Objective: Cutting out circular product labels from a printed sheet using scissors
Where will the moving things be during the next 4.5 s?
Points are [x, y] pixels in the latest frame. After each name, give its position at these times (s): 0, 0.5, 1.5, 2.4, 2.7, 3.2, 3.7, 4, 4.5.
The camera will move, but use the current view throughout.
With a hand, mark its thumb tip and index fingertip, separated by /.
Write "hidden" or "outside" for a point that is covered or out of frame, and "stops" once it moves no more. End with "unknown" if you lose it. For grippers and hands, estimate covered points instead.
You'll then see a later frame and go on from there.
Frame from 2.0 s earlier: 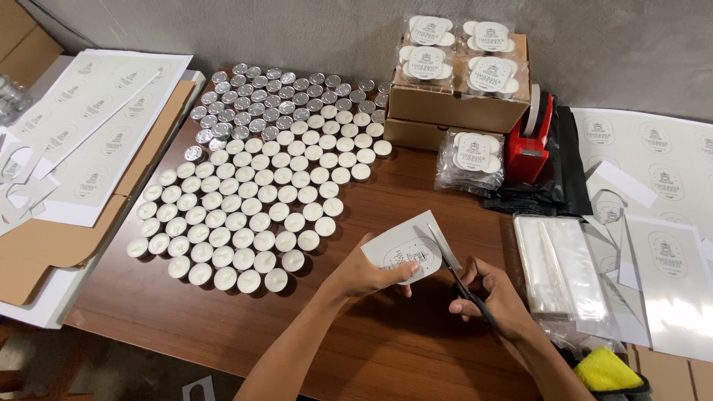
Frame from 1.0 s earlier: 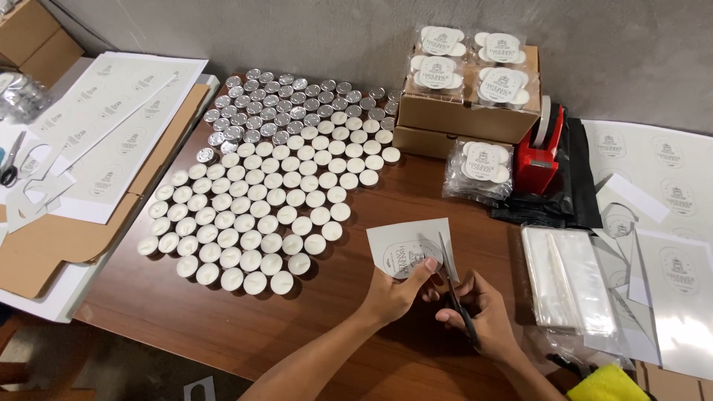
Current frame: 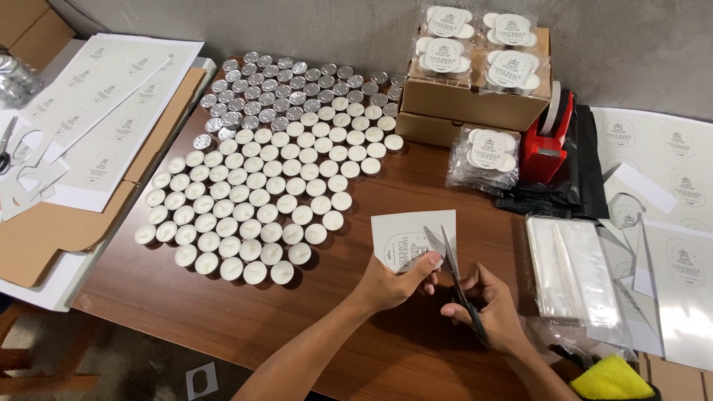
left hand: [439, 258]/[439, 264] [440, 259]/[439, 266] [436, 266]/[434, 271] [432, 275]/[424, 279] [442, 262]/[443, 265] [437, 257]/[436, 269] stops

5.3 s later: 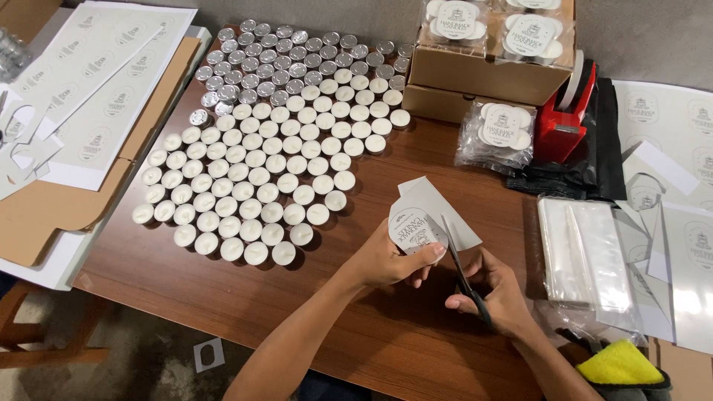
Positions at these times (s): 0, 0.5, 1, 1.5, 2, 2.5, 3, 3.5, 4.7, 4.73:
printed oval product label: [414, 231] [414, 232] [419, 223] [422, 216] [423, 217] [428, 223] [427, 222] [428, 223] [435, 233] [435, 233]
white paper border offcut: [443, 207] [443, 208] [449, 201] [450, 195] [452, 194] [454, 193] [451, 194] [453, 196] [459, 205] [459, 206]
left hand: [444, 250]/[438, 254] [440, 253]/[437, 253] [444, 246]/[442, 252] [439, 229]/[434, 258] [442, 230]/[429, 266] [448, 237]/[438, 264] [447, 234]/[436, 267] [447, 236]/[440, 267] [452, 245]/[445, 274] [453, 246]/[445, 276]
right hand: [445, 301]/[471, 282] [444, 305]/[470, 285] [445, 296]/[470, 281] [439, 290]/[466, 278] [440, 290]/[466, 279] [444, 290]/[466, 281] [443, 289]/[467, 279] [442, 290]/[469, 279] [448, 288]/[469, 278] [448, 288]/[464, 269]

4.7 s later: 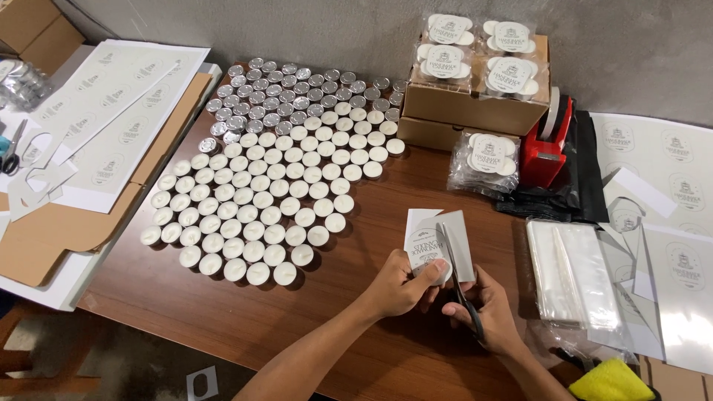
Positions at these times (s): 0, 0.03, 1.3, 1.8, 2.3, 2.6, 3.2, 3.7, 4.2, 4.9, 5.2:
printed oval product label: [428, 252] [428, 252] [423, 259] [421, 258] [418, 261] [417, 262] [417, 264] [416, 264] [414, 266] [421, 250] [416, 247]
white paper border offcut: [449, 226] [449, 226] [445, 232] [443, 230] [440, 230] [439, 230] [441, 225] [428, 222] [426, 219] [449, 216] [441, 211]
left hand: [444, 264]/[438, 292] [445, 265]/[438, 294] [435, 248]/[432, 272] [433, 249]/[434, 268] [434, 252]/[429, 272] [434, 252]/[429, 272] [434, 258]/[421, 282] [434, 259]/[421, 281] [432, 262]/[412, 280] [435, 251]/[438, 253] [435, 244]/[440, 254]
right hand: [442, 306]/[462, 297] [442, 306]/[457, 288] [436, 305]/[441, 274] [440, 308]/[450, 285] [442, 311]/[469, 295] [441, 311]/[467, 296] [445, 315]/[461, 284] [449, 315]/[464, 287] [448, 316]/[468, 290] [441, 307]/[464, 288] [440, 303]/[462, 287]

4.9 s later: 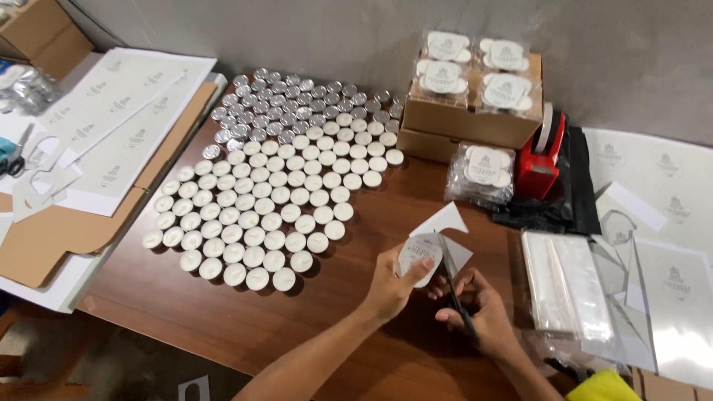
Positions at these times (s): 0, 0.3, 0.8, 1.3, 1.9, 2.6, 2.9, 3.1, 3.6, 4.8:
white paper border offcut: [447, 225] [439, 220] [436, 218] [423, 220] [429, 226] [422, 226] [426, 226] stops
left hand: [433, 259]/[435, 261] [433, 252]/[437, 262] [433, 257]/[435, 264] [436, 259]/[435, 264] [433, 263]/[430, 273] [435, 267]/[437, 268] [431, 269]/[428, 277] [429, 268]/[424, 276] [424, 258]/[432, 255] [434, 262]/[433, 275]

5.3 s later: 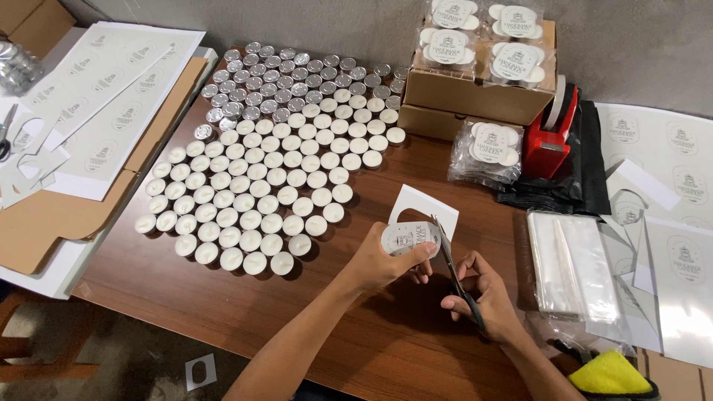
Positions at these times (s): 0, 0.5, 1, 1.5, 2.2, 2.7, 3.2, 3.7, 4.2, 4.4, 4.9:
black-handled scissors: [452, 270] [454, 269] [454, 269] [495, 243] [502, 271] [508, 277] [512, 287] stops
printed oval product label: [411, 239] [411, 241] [411, 241] [417, 242] [429, 259] [443, 274] [477, 254] [478, 213] stops
white paper border offcut: [429, 211] [431, 211] [424, 215] [436, 231] [436, 231] [436, 231] [436, 231] [427, 241] [419, 253] [422, 258] [424, 260]
left hand: [436, 247]/[433, 259] [434, 252]/[432, 261] [436, 252]/[431, 263] [434, 257]/[435, 259] [430, 268]/[437, 270] [435, 270]/[428, 276] [444, 256]/[437, 266] [399, 217]/[400, 242] [389, 211]/[394, 234] [390, 214]/[398, 229] [385, 219]/[394, 224]
right hand: [439, 301]/[462, 280] [441, 301]/[464, 281] [438, 298]/[462, 280] [465, 264]/[503, 261] [487, 303]/[507, 293] [487, 283]/[503, 284] [497, 256]/[496, 248] [487, 218]/[499, 215] [436, 273]/[439, 259] [432, 256]/[441, 229] [432, 247]/[441, 237]

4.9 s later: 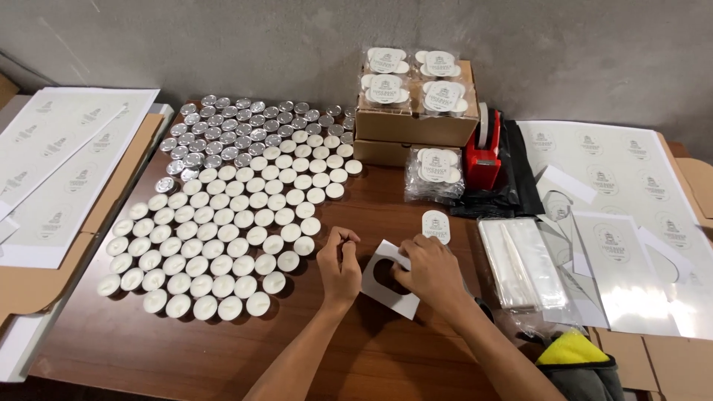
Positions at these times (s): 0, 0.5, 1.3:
white paper border offcut: [391, 278] [442, 247] [617, 261]
right hand: [397, 265]/[404, 254] [460, 235]/[463, 239] [628, 255]/[637, 260]

